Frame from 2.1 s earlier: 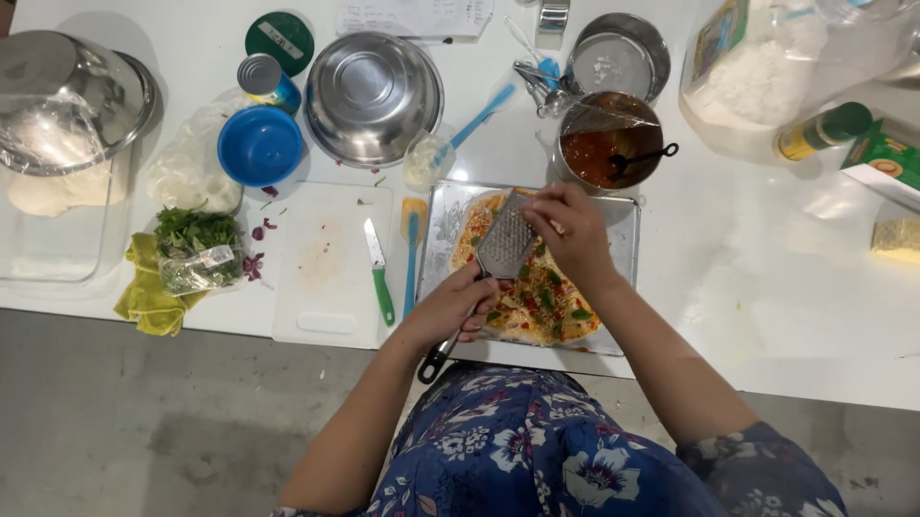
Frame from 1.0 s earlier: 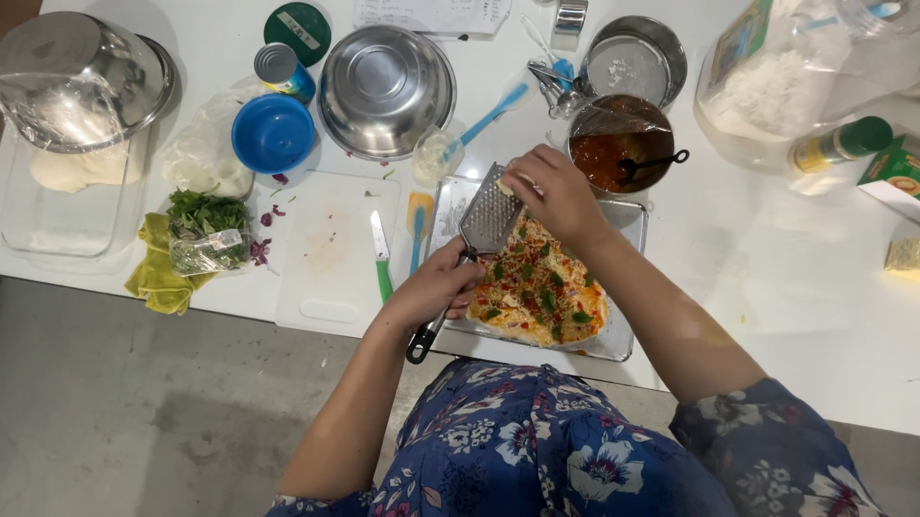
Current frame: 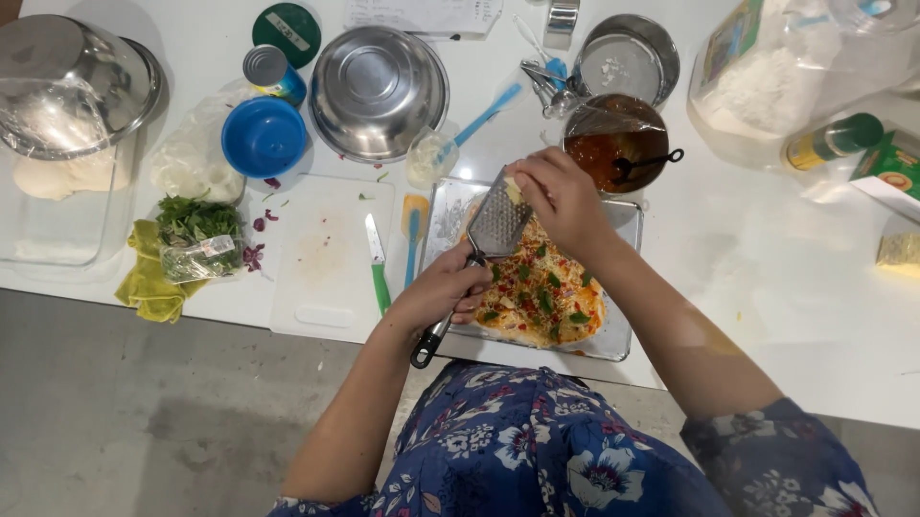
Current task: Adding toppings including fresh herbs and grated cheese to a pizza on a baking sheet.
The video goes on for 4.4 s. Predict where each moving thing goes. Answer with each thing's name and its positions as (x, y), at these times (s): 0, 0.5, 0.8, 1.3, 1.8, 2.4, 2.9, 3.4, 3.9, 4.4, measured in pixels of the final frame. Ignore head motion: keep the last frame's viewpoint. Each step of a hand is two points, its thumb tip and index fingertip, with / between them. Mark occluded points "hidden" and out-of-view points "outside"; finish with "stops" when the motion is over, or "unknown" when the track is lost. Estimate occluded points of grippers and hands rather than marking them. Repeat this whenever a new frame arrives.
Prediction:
flat metal grater with black handle: (490, 236) (487, 258) (483, 259) (489, 260) (473, 224) (477, 238) (479, 224) (474, 219) (485, 238) (511, 259)
small piece of cheese: (513, 190) hidden hidden hidden hidden (506, 210) (512, 231) (506, 178) (503, 220) (541, 207)
left hand: (490, 276)/(497, 264) (489, 295)/(497, 280) (486, 299)/(494, 283) (486, 297)/(495, 281) (476, 266)/(483, 251) (477, 277)/(486, 264) (483, 266)/(491, 247) (473, 261)/(486, 239) (486, 278)/(494, 265) (500, 298)/(516, 280)
right hand: (518, 179)/(510, 169) (511, 223)/(514, 218) (491, 259)/(495, 246) (511, 223)/(514, 213) (489, 218)/(498, 211) (504, 211)/(505, 202) (483, 225)/(489, 216) (495, 175)/(499, 171) (504, 223)/(508, 210) (545, 209)/(551, 202)

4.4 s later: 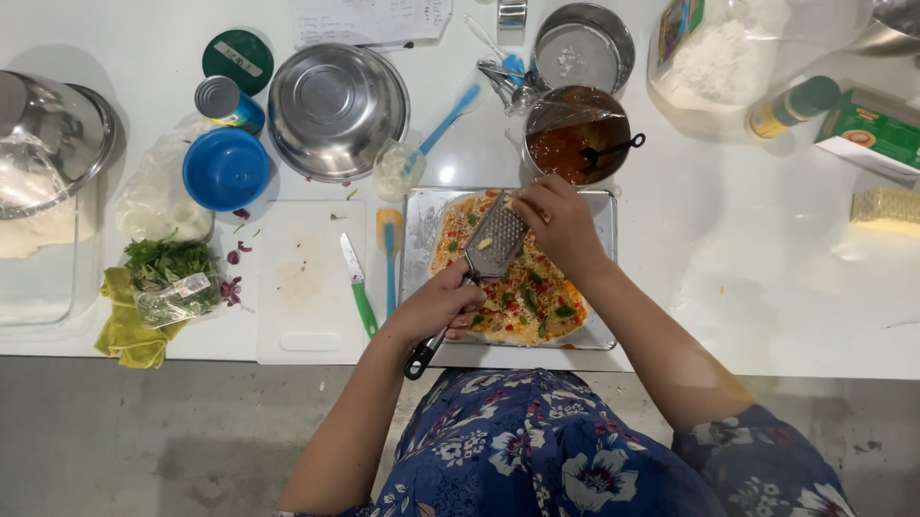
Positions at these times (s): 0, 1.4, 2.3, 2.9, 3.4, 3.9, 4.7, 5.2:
flat metal grater with black handle: (487, 258) (522, 235) (537, 243) (529, 240) (505, 249) (486, 245) (477, 247) (500, 258)
small piece of cheese: (510, 203) (524, 230) (548, 209) (539, 219) (549, 200) (532, 196) (525, 199) hidden
left hand: (482, 299)/(496, 278) (525, 275)/(537, 256) (531, 285)/(548, 261) (525, 285)/(534, 269) (497, 291)/(511, 272) (479, 286)/(497, 269) (468, 287)/(484, 271) (493, 299)/(506, 285)
right hand: (515, 204)/(519, 196) (527, 236)/(531, 225) (553, 223)/(557, 215) (542, 234)/(546, 226) (526, 198)/(536, 189) (509, 194)/(513, 184) (493, 200)/(504, 195) (508, 262)/(523, 260)

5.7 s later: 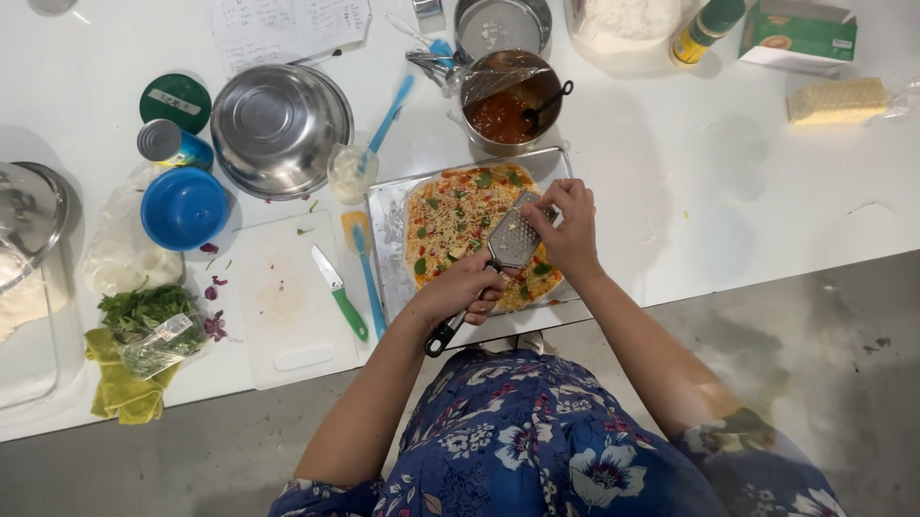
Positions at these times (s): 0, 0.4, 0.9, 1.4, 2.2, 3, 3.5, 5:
flat metal grater with black handle: (507, 248) (521, 255) (522, 259) (511, 283) (512, 291) (503, 296) (451, 297) (481, 283)
left hand: (500, 286)/(516, 270) (518, 293)/(527, 278) (529, 292)/(533, 278) (518, 317)/(516, 303) (513, 326)/(518, 310) (508, 328)/(511, 316) (460, 331)/(463, 316) (472, 313)/(483, 303)
right hand: (522, 211)/(536, 207) (535, 203)/(550, 205) (539, 243)/(547, 242) (543, 279)/(523, 258) (540, 260)/(512, 244) (526, 295)/(498, 273) (500, 253)/(493, 233) (496, 274)/(497, 264)

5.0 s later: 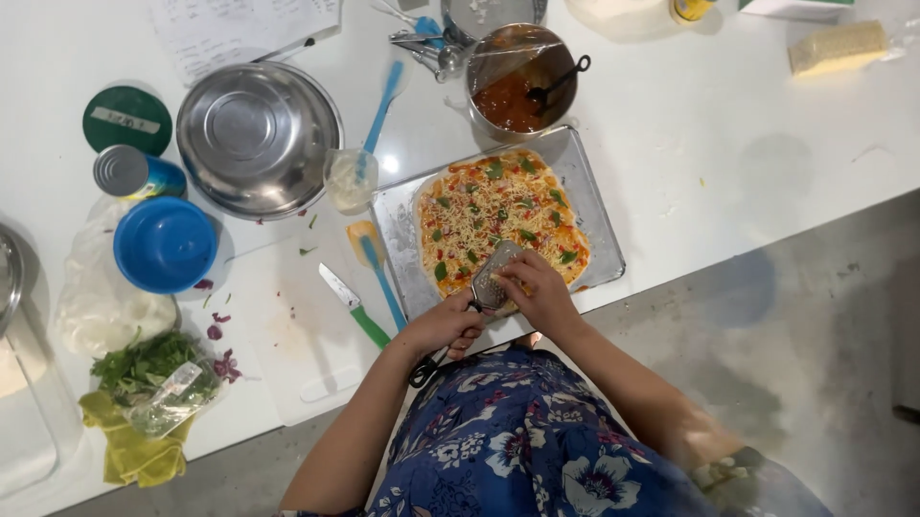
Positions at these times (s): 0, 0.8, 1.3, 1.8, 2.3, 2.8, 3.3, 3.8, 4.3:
flat metal grater with black handle: (486, 292) (509, 291) (500, 261) (484, 257) (514, 276) (533, 272) (532, 256) (507, 224) (477, 219)
left hand: (482, 325)/(491, 311) (486, 323)/(493, 313) (475, 288)/(491, 284) (466, 283)/(475, 280) (504, 310)/(507, 297) (527, 306)/(534, 291) (525, 292)/(531, 280) (502, 257)/(512, 247) (472, 253)/(486, 239)
right hand: (502, 282)/(502, 272) (559, 250)/(560, 237) (562, 234)/(568, 225) (513, 274)/(516, 258) (524, 298)/(529, 288) (553, 236)/(556, 235) (549, 227)/(555, 226) (517, 210)/(524, 213) (481, 200)/(498, 205)

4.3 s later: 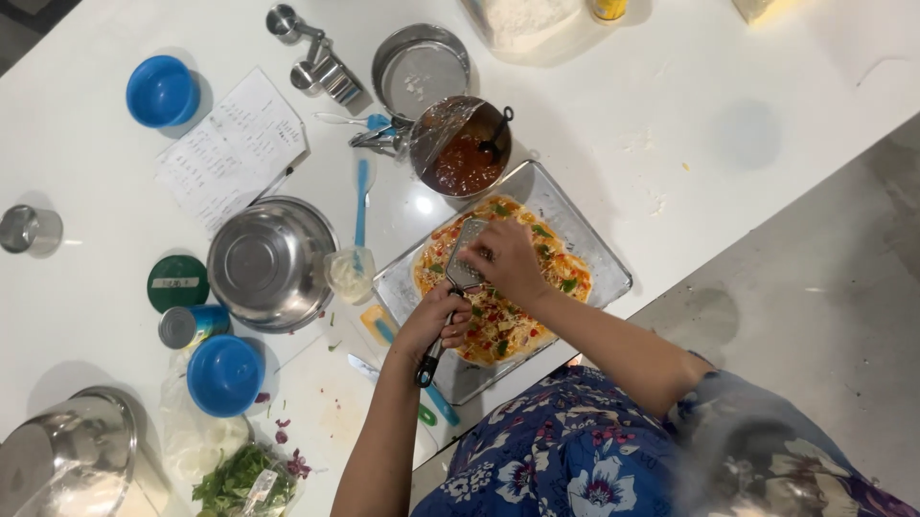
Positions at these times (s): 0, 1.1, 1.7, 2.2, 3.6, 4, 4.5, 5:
flat metal grater with black handle: (461, 273) (421, 298) (414, 287) (420, 303) (418, 323) (433, 348) (439, 353) (440, 361)
left hand: (466, 305)/(477, 287) (428, 334)/(434, 315) (421, 320)/(430, 303) (430, 337)/(437, 318) (426, 356)/(434, 338) (438, 384)/(446, 365) (445, 393)/(445, 378) (446, 405)/(455, 383)
right hand: (458, 257)/(477, 253) (425, 268)/(440, 263) (423, 277)/(426, 269) (425, 290)/(436, 284) (426, 319)/(437, 313) (440, 308)/(453, 280) (425, 326)/(437, 287) (454, 290)/(465, 299)

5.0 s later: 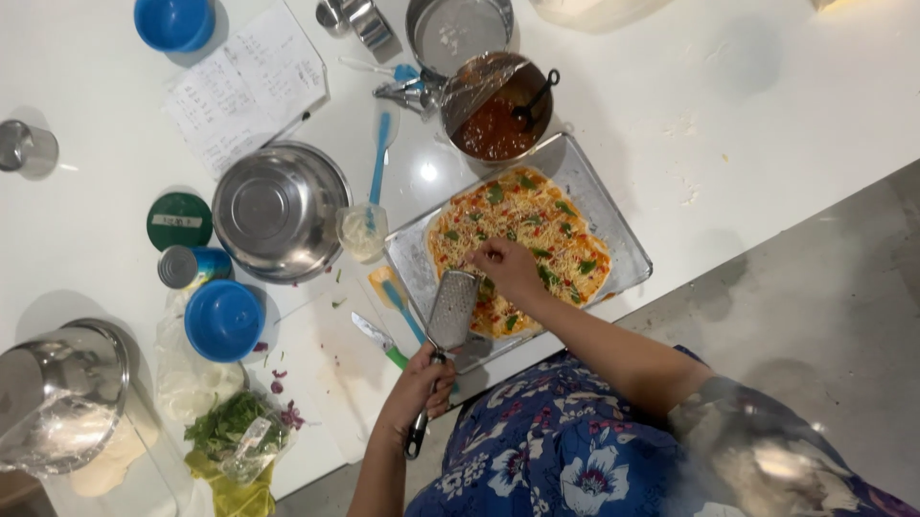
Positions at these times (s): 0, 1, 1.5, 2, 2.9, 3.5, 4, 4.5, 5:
flat metal grater with black handle: (447, 326) (466, 356) (484, 350) (539, 321) (518, 309) (517, 304) (507, 305) (455, 254) (486, 272)
left hand: (449, 370)/(460, 349) (463, 404)/(475, 380) (476, 392)/(490, 370) (528, 353)/(544, 340) (509, 351)/(525, 317) (507, 350)/(520, 317) (501, 354)/(515, 319) (471, 284)/(452, 283) (475, 311)/(465, 295)
right hand: (468, 255)/(478, 266) (486, 305)/(489, 273) (494, 326)/(503, 274) (557, 287)/(574, 240) (543, 265)/(580, 197) (535, 247)/(579, 186) (562, 222)/(585, 178) (528, 195)/(525, 181) (495, 320)/(474, 293)

